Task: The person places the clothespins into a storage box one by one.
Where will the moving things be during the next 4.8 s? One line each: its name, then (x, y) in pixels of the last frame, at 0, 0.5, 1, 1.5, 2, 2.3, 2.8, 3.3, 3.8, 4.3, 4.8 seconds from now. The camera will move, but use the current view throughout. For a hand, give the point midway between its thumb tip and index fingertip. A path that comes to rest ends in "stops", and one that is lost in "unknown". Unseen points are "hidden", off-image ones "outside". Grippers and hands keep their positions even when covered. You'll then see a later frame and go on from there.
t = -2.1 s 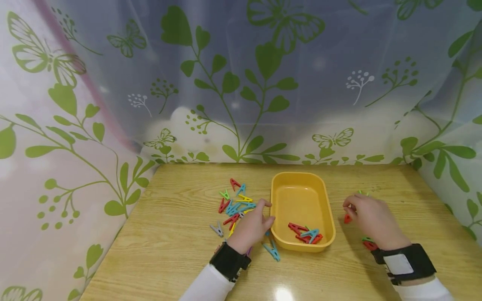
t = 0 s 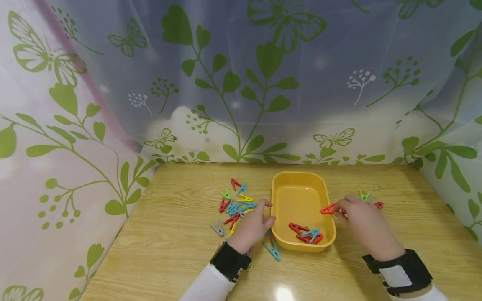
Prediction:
orange-red clothespin: (328, 210) (309, 226) (304, 234) (304, 237) stops
orange clothespin: hidden (376, 226) (376, 226) (376, 226) (376, 226) (376, 226) (376, 226) (376, 225) (376, 225) (361, 206) (317, 217)
right hand: (330, 210) (312, 226) (307, 231) (307, 232) (327, 213) (355, 204) (373, 216) (376, 225) (377, 228) (362, 213) (321, 219)

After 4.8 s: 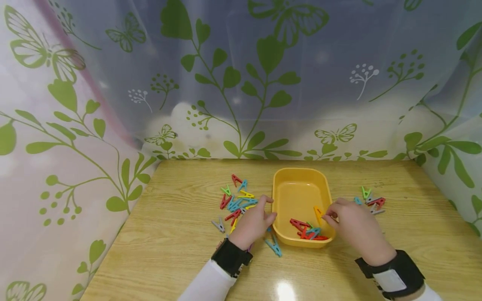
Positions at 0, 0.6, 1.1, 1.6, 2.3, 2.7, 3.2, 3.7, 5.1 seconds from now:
orange clothespin: (319, 214) (312, 225) (314, 230) (320, 233) stops
green clothespin: (375, 235) (375, 235) (375, 235) (375, 235) (375, 235) (375, 235) (375, 235) (375, 236) (311, 221)
right hand: (322, 215) (317, 222) (317, 224) (320, 219) (358, 210) (363, 212) (378, 226) (379, 230) (317, 216)

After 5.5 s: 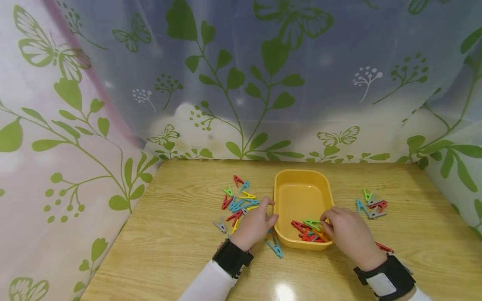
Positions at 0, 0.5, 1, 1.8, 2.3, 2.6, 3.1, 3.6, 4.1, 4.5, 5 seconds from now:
light blue clothespin: (361, 206) (361, 206) (361, 206) (361, 206) (361, 206) (361, 206) (361, 206) (361, 206) (361, 207) (361, 206) (353, 194)
right hand: (318, 219) (318, 219) (318, 219) (319, 219) (338, 205) (356, 205) (363, 210) (363, 214) (364, 214) (365, 212) (355, 202)

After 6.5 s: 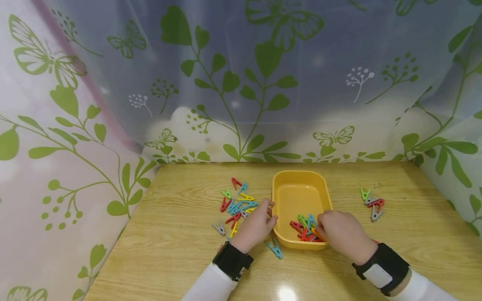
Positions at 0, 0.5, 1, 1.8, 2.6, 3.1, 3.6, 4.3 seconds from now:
gray clothespin: (376, 215) (376, 215) (376, 215) (376, 215) (376, 216) (376, 209) (353, 200) (317, 214)
right hand: (316, 226) (316, 225) (334, 204) (379, 207) (378, 212) (379, 208) (357, 203) (322, 214)

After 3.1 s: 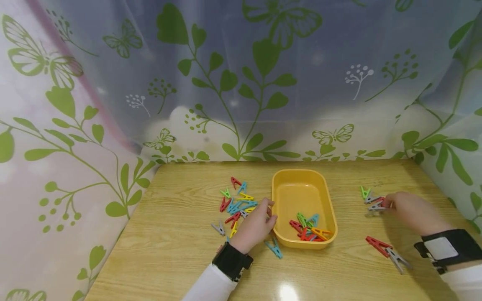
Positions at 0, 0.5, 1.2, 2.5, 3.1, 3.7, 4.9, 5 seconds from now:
gray clothespin: (376, 208) (353, 199) (316, 213) (305, 223) (295, 224) (288, 229) stops
right hand: (379, 207) (357, 201) (322, 213) (311, 227) (311, 228) (328, 220) (374, 243) (374, 243)

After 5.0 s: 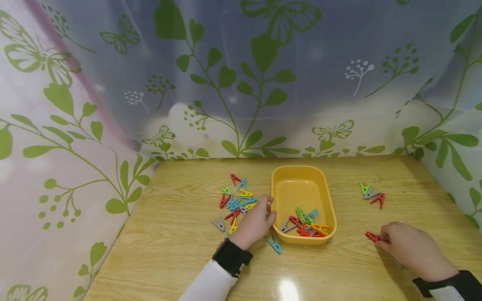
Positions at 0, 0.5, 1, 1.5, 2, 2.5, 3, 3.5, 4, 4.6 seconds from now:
large red clothespin: (373, 237) (373, 235) (360, 214) (326, 208) (305, 218) (298, 222) (294, 221) stops
right hand: (373, 239) (372, 238) (361, 219) (328, 211) (309, 219) (302, 221) (299, 223) (307, 219) (328, 213) (367, 222)

